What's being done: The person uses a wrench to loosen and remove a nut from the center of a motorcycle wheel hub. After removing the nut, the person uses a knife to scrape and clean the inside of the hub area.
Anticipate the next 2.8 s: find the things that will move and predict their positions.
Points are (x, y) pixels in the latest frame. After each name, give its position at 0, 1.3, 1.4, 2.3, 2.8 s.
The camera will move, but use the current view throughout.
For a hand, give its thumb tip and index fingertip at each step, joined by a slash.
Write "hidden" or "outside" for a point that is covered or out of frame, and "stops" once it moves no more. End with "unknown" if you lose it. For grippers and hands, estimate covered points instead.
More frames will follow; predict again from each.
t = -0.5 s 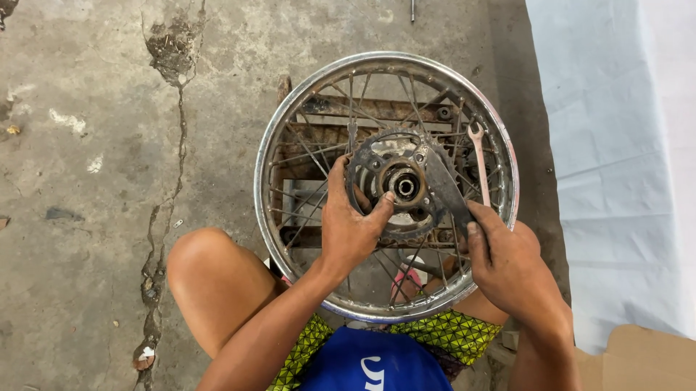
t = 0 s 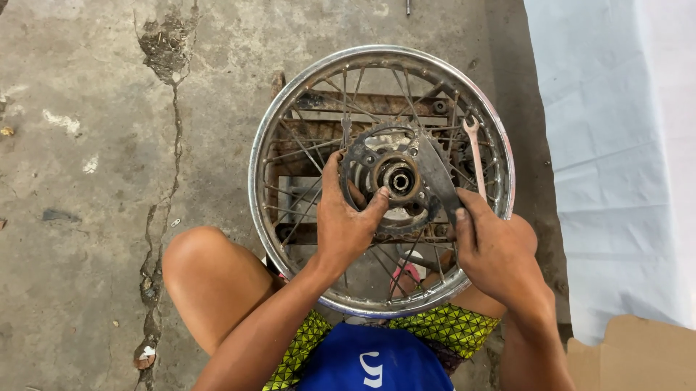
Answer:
knife: (442, 185) (443, 199) (440, 188) (427, 210) (432, 206)
left hand: (384, 195)/(352, 150) (386, 196)/(353, 148) (387, 195)/(355, 150) (387, 192)/(354, 149) (377, 178)/(363, 141)
right hand: (461, 216)/(451, 195) (467, 234)/(453, 196) (461, 215)/(451, 182) (449, 246)/(436, 207) (449, 239)/(439, 200)

